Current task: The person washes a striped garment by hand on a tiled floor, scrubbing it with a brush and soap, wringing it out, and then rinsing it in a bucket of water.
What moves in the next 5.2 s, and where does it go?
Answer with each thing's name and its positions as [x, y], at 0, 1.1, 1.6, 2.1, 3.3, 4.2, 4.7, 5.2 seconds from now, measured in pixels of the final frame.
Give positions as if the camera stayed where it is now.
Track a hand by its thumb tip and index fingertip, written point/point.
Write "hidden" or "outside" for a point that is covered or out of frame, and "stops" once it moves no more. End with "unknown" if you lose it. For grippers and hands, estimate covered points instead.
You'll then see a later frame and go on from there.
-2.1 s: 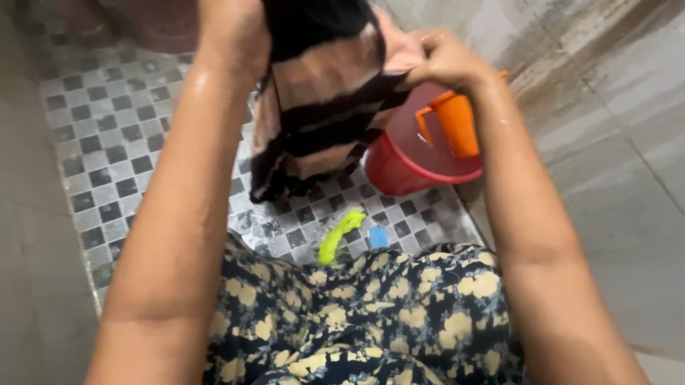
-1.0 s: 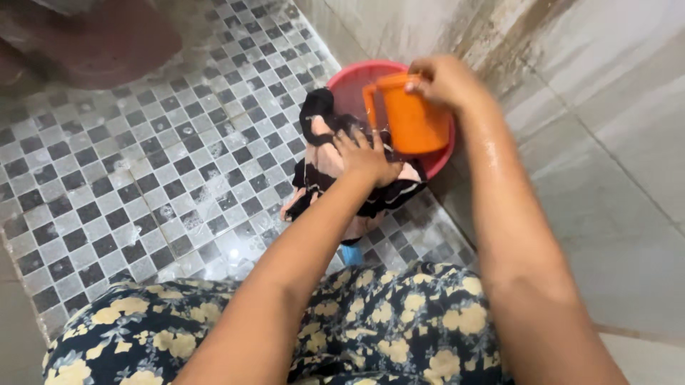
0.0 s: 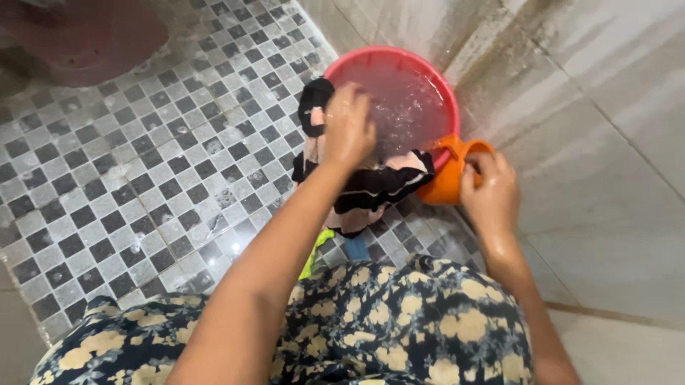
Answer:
black and peach striped garment: [362, 176] [340, 151] [336, 60] [416, 49] [379, 111] [379, 141] [380, 137] [403, 50]
left hand: [368, 120]/[370, 99] [345, 87]/[333, 77] [326, 125]/[290, 94] [399, 16]/outside [378, 95]/[342, 71] [379, 120]/[373, 104] [370, 122]/[370, 103] outside
right hand: [461, 173]/[465, 162] [331, 89]/[323, 62] unknown

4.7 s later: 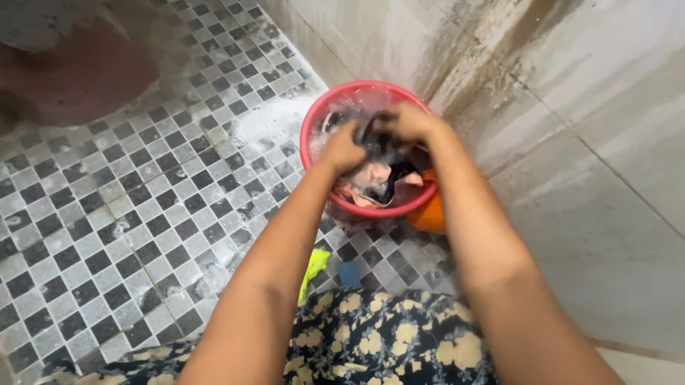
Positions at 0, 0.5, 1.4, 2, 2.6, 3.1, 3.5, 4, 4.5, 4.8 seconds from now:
black and peach striped garment: [375, 163] [397, 79] [371, 150] [446, 39] [389, 117] [390, 125] [391, 132] [367, 130] [364, 113] [362, 105]
left hand: [364, 148]/[363, 128] outside [371, 169]/[336, 119] [383, 112]/[361, 92] [416, 75]/[407, 30] [360, 178]/[357, 152] [387, 93]/[401, 49] [367, 84]/[367, 17] [354, 146]/[332, 140] [327, 135]/[320, 133]
right hand: [384, 127]/[384, 120] outside [362, 116]/[357, 103] outside [417, 103]/[413, 62] [376, 173]/[370, 151] [398, 128]/[390, 78] [377, 91]/[367, 25] [373, 157]/[366, 138] [387, 75]/[376, 47]

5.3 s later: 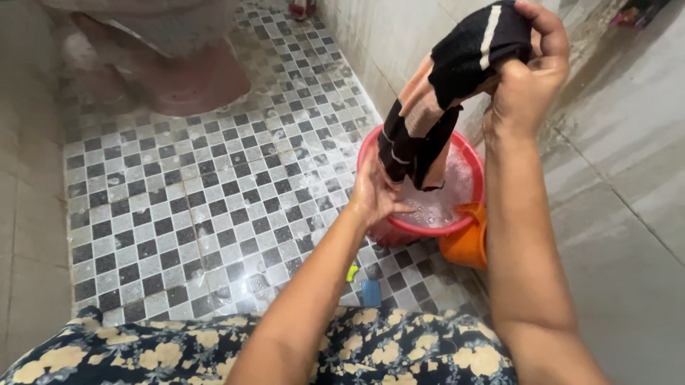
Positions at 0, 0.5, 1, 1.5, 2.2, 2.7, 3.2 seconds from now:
black and peach striped garment: [439, 94] [449, 111] [455, 179] [422, 98] hidden hidden hidden
left hand: [380, 150]/[391, 152] [351, 72]/[375, 84] [480, 155]/[497, 157] [405, 49]/[387, 44] [275, 35]/[271, 34] [395, 122]/[387, 112] outside
right hand: [496, 48]/[522, 7] [513, 57]/[499, 37] [460, 117]/[465, 115] [389, 129]/[448, 92] [263, 37]/[263, 30] [394, 145]/[397, 133] outside

